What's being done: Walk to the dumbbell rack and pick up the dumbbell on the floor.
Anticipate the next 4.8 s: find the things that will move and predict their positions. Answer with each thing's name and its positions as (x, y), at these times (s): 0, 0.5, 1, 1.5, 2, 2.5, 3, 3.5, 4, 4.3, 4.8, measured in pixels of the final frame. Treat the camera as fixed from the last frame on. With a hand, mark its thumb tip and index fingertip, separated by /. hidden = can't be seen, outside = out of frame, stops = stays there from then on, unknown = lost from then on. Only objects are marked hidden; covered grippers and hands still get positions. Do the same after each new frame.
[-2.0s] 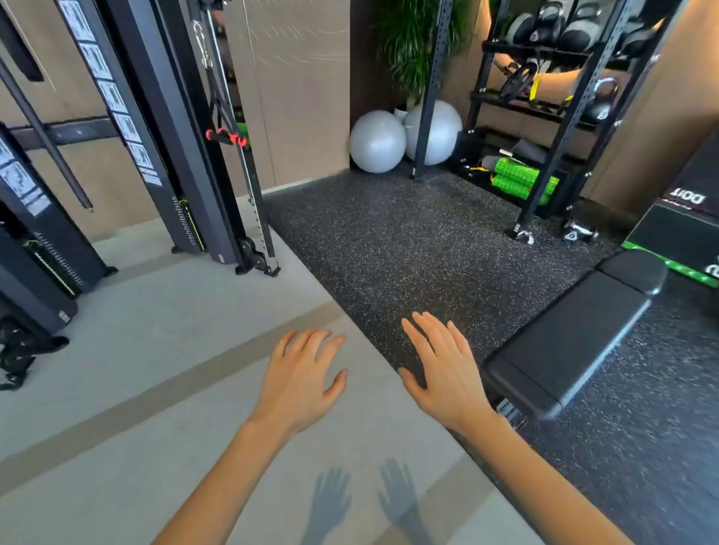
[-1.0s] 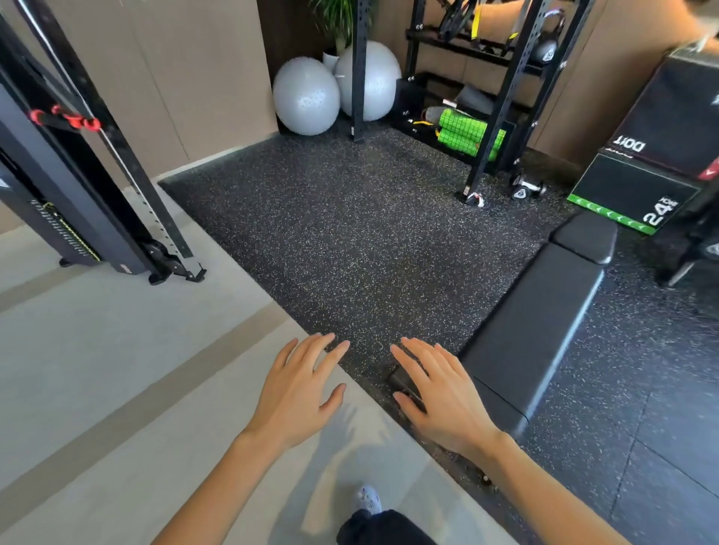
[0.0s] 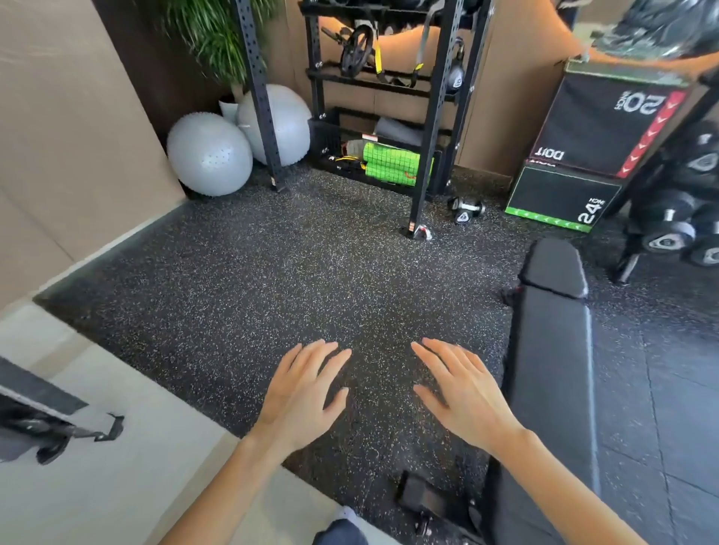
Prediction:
left hand: (343, 387)/(344, 355) (354, 329)/(359, 310) (409, 218)/(410, 210) (432, 183)/(432, 179) (444, 140)/(446, 138) (465, 141)/(467, 141) (504, 115)/(501, 116) (501, 109)/(497, 112) (498, 104)/(492, 109) (502, 104)/(494, 110) (489, 132)/(482, 137)
right hand: (416, 383)/(417, 346) (411, 327)/(416, 306) (452, 220)/(455, 213) (468, 185)/(473, 178) (470, 140)/(475, 134) (488, 139)/(491, 138) (519, 113)/(518, 120) (524, 98)/(522, 106) (521, 88)/(517, 96) (522, 91)/(514, 100) (505, 117)/(496, 130)

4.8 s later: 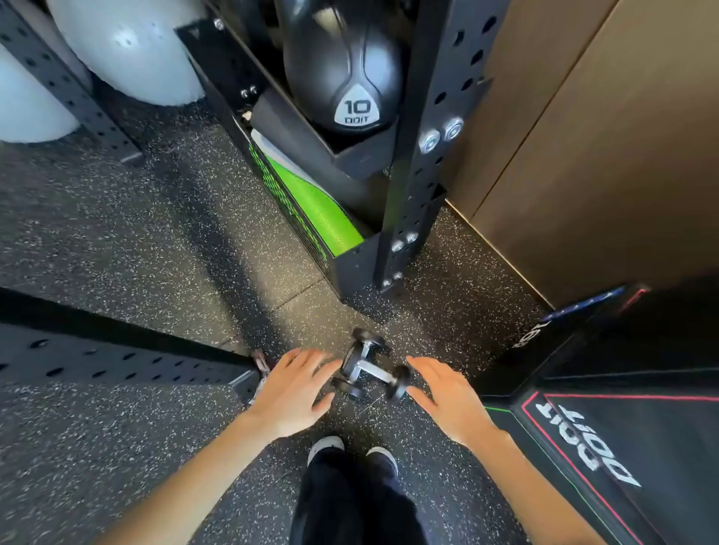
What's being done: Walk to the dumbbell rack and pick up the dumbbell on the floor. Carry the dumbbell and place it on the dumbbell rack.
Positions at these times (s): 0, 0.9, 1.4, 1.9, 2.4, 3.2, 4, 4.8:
left hand: (332, 395)/(333, 370) (350, 365)/(351, 347) (339, 366)/(337, 351) (338, 373)/(336, 349) (332, 483)/(352, 421) outside unknown
right hand: (412, 384)/(407, 357) (360, 365)/(366, 356) (359, 369)/(365, 361) (379, 385)/(389, 373) (397, 528)/(430, 487) outside unknown

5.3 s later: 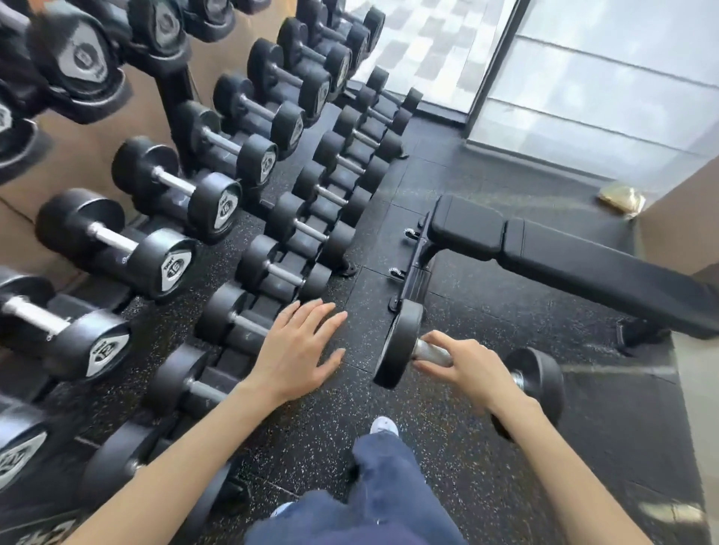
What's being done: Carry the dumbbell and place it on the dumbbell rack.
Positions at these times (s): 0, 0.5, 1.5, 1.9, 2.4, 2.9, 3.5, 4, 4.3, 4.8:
left hand: (341, 349)/(338, 317) (391, 261)/(383, 239) (353, 110)/(349, 103) (384, 84)/(381, 79) (405, 63)/(401, 59) (410, 28)/(408, 27) (417, 7)/(414, 6) outside outside outside
right hand: (411, 362)/(422, 342) (452, 264)/(455, 251) (399, 115)/(404, 113) (425, 90)/(430, 90) (445, 66)/(450, 70) (443, 35)/(449, 40) (447, 8)/(449, 13) outside outside outside

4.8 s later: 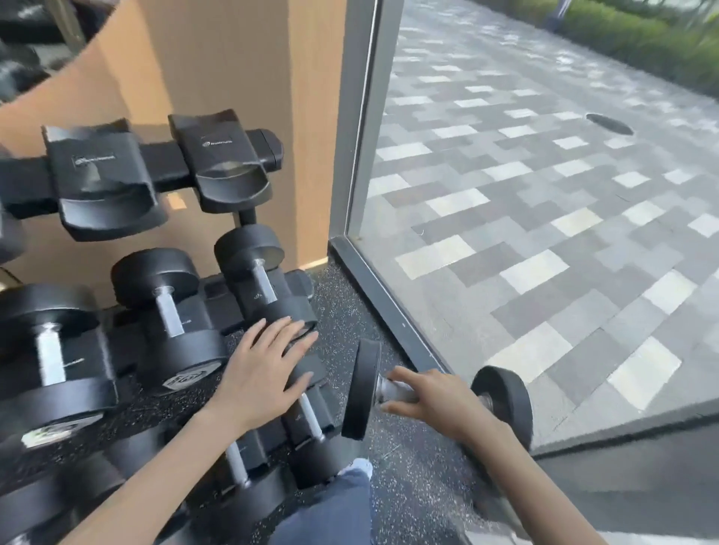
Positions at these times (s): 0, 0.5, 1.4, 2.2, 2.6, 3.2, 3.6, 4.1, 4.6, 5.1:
left hand: (310, 366)/(307, 339) (294, 282)/(274, 266) (280, 209)/(251, 223) (165, 197)/(135, 212) (157, 197)/(131, 214) (163, 205)/(138, 220) (188, 211)/(163, 229) (257, 233)/(236, 253) (357, 301)/(340, 330) (417, 366)/(401, 402)
right hand: (377, 407)/(388, 377) (354, 258)/(344, 240) (306, 174)/(279, 172) (142, 159)/(115, 157) (122, 162)/(103, 161) (93, 157)/(78, 161) (104, 160)/(68, 157) (225, 207)/(192, 210) (325, 281)/(299, 296) (373, 338)/(350, 364)

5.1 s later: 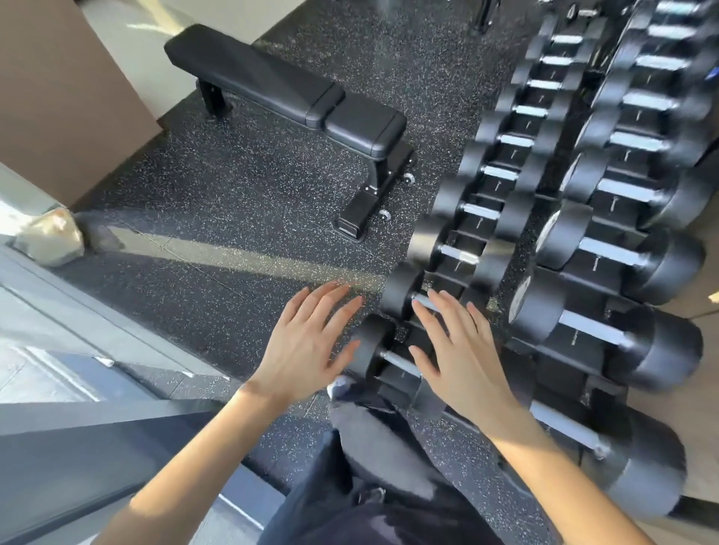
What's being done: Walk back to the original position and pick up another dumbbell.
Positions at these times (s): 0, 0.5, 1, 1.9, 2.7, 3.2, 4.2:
left hand: (355, 339)/(354, 301) (327, 249)/(330, 226) (329, 137)/(335, 123) (343, 22)/(353, 18) outside outside outside
right hand: (416, 342)/(420, 304) (384, 270)/(390, 233) (379, 154)/(392, 128) (391, 33)/(406, 18) outside outside outside

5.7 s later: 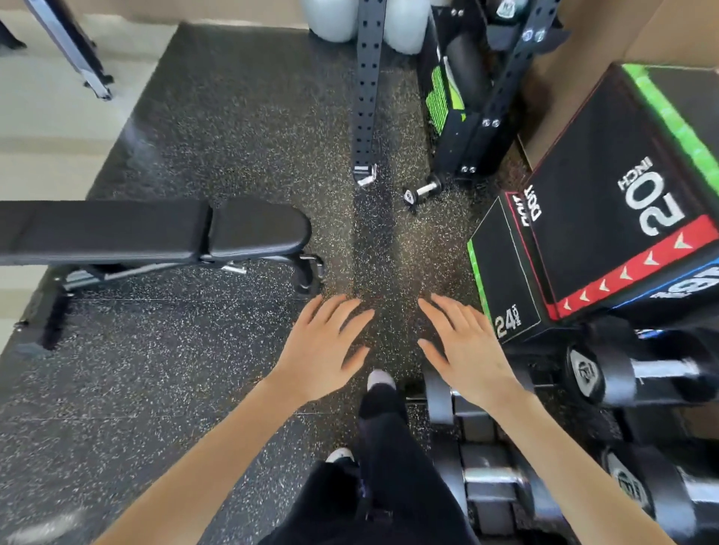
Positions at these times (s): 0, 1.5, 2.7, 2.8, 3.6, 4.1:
small black dumbbell with chrome handle: (424, 191) (424, 191) (424, 191) (424, 191) (428, 199) (442, 180)
left hand: (364, 349)/(364, 317) (435, 65)/(429, 67) (416, 168)/(411, 168) (413, 178)/(408, 177) (414, 195)/(410, 188) (410, 173)/(405, 171)
right hand: (422, 336)/(425, 307) (480, 59)/(478, 65) (432, 165)/(431, 163) (426, 175)/(424, 172) (416, 198)/(415, 197) (427, 176)/(429, 177)

